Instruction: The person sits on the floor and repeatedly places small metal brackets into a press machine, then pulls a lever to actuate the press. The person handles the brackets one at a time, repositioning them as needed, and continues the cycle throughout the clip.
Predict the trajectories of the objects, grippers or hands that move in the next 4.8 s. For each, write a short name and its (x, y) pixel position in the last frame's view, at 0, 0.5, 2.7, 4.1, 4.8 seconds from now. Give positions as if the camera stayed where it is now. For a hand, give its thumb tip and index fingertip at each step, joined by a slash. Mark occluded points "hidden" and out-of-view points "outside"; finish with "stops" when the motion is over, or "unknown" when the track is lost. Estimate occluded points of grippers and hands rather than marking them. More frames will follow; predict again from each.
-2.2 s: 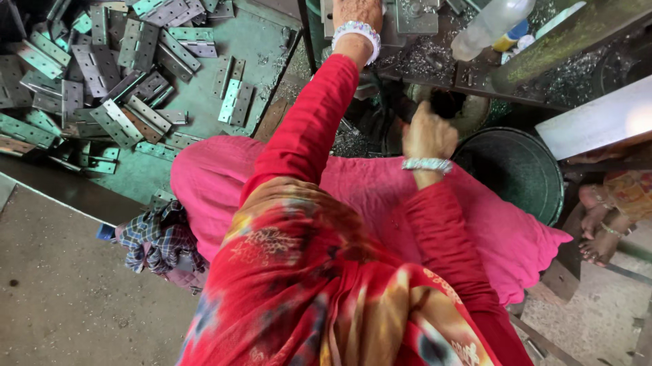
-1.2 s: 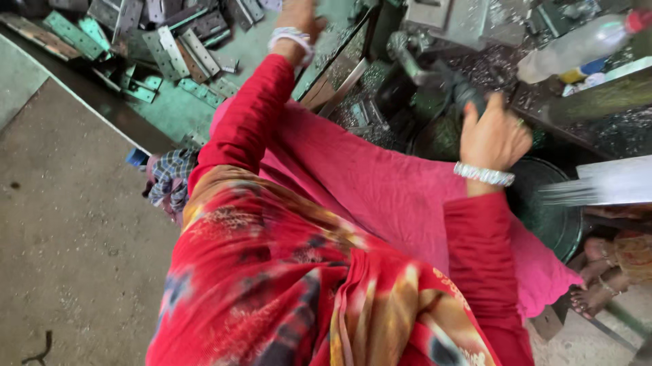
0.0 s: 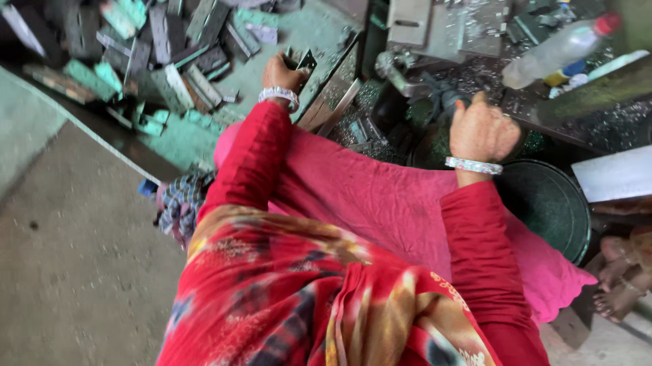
cloth-wrapped press lever: (448, 99) (452, 100) (439, 128) (436, 122) (430, 135)
steel hinge bracket: (300, 64) (448, 20) hidden (451, 12) (449, 7)
left hand: (311, 69)/(296, 63) (452, 61)/(443, 44) (435, 29)/(429, 20) (452, 30)/(438, 2) (438, 37)/(432, 23)
right hand: (459, 103)/(480, 107) (454, 103)/(473, 107) (435, 137)/(458, 133) (433, 137)/(454, 136) (428, 153)/(453, 148)

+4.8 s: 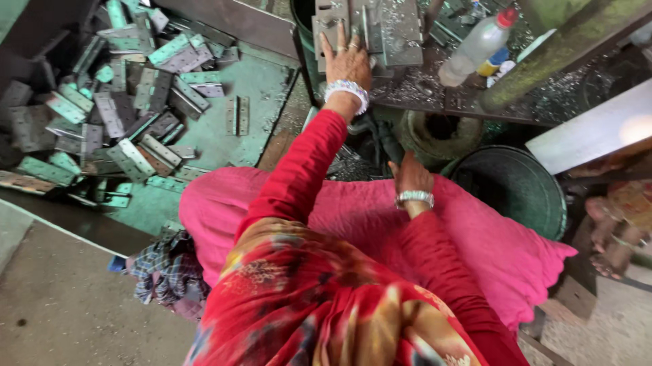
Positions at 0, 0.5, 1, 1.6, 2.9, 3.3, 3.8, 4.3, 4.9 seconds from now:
cloth-wrapped press lever: (390, 144) (393, 141) (392, 148) (403, 109) (393, 113) (391, 141) (392, 147) (393, 145) (393, 142)
steel hinge bracket: (237, 115) (237, 115) (237, 115) (237, 115) (364, 53) (369, 47) stops
left hand: (370, 56)/(362, 45) (368, 47)/(360, 32) (362, 48)/(357, 37) (268, 116)/(229, 100) (369, 85)/(364, 78) (372, 60)/(366, 48) (373, 69)/(365, 59) (373, 53)/(367, 40) (371, 60)/(364, 50)
right hand: (392, 161)/(414, 152) (395, 160)/(413, 150) (403, 163)/(421, 154) (420, 99)/(436, 98) (394, 120)/(412, 114) (390, 157)/(411, 152) stops

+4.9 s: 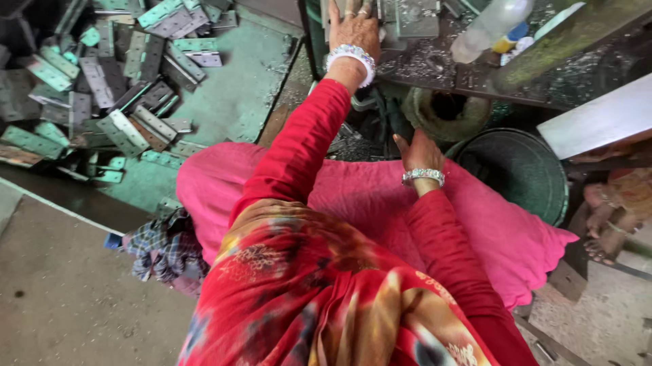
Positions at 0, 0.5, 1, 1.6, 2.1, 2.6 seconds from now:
cloth-wrapped press lever: (398, 120) (401, 120) (402, 115) (395, 87) (395, 91) (399, 121)
right hand: (394, 135)/(417, 135) (398, 136)/(420, 136) (397, 131)/(420, 123) (403, 97)/(419, 92) (397, 100)/(421, 93) (399, 137)/(419, 132)

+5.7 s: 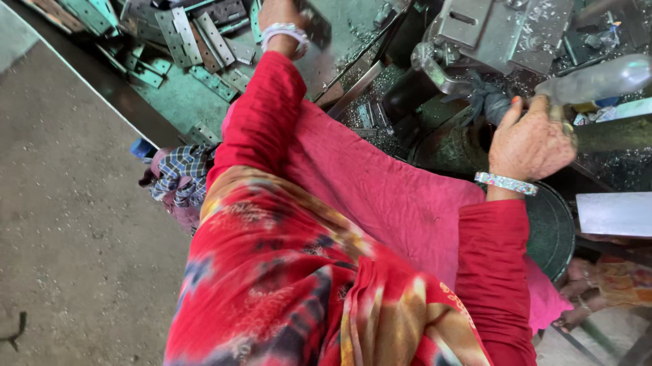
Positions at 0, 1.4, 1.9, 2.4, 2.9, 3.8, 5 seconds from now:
cloth-wrapped press lever: (494, 105) (444, 136) (445, 135) (450, 135) (458, 131) (472, 105) (447, 136)
steel hinge bracket: (312, 24) (481, 25) (483, 26) hidden hidden (491, 8) (481, 17)
left hand: (313, 13)/(298, 2) (476, 45)/(477, 19) (479, 33)/(480, 19) (470, 34)/(474, 26) (482, 24)/(480, 10) (491, 34)/(486, 15) (475, 42)/(468, 24)
right hand: (518, 107)/(536, 108) (438, 155)/(462, 152) (439, 154)/(462, 150) (442, 152)/(465, 150) (458, 146)/(474, 140) (480, 121)/(491, 111) (440, 154)/(460, 149)

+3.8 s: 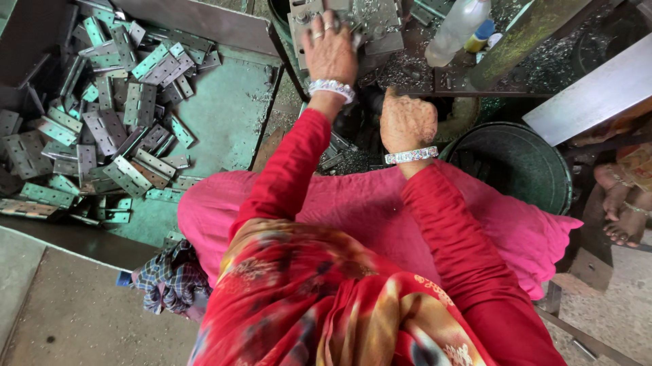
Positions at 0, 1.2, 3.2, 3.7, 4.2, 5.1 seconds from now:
cloth-wrapped press lever: (376, 101) (385, 132) (391, 134) (391, 89) (393, 92) (379, 94)
steel hinge bracket: (181, 130) (181, 130) (181, 130) (202, 119) (221, 109) (275, 74)
left hand: (359, 42)/(347, 32) (353, 54)/(341, 44) unknown
right hand: (390, 109)/(395, 96) (389, 150)/(403, 136) (396, 152)/(412, 135) (407, 77)/(419, 70) (414, 88)/(426, 79) (380, 102)/(390, 84)

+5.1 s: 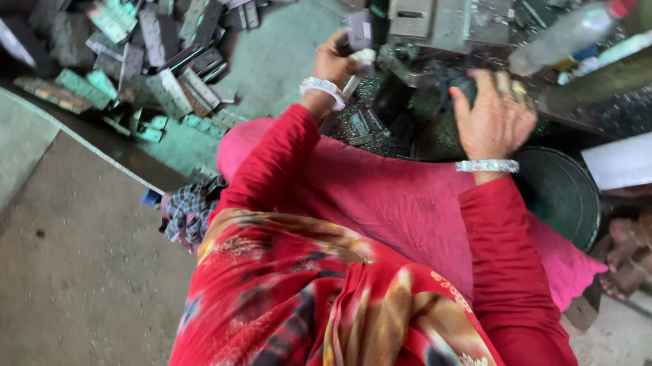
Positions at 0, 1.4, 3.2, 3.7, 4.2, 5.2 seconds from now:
cloth-wrapped press lever: (458, 85) (445, 95) (438, 124) (437, 124) (440, 122) (446, 93)
steel hinge bracket: (358, 30) (444, 5) hidden hidden hidden (440, 23)
left hand: (375, 50)/(368, 22) (433, 47)/(428, 32) (424, 27)/(425, 18) unknown
right hand: (456, 94)/(475, 78) (442, 117)/(464, 106) (430, 136)/(453, 142) (429, 137)/(452, 145) (432, 137)/(454, 138) (451, 97)/(471, 102)

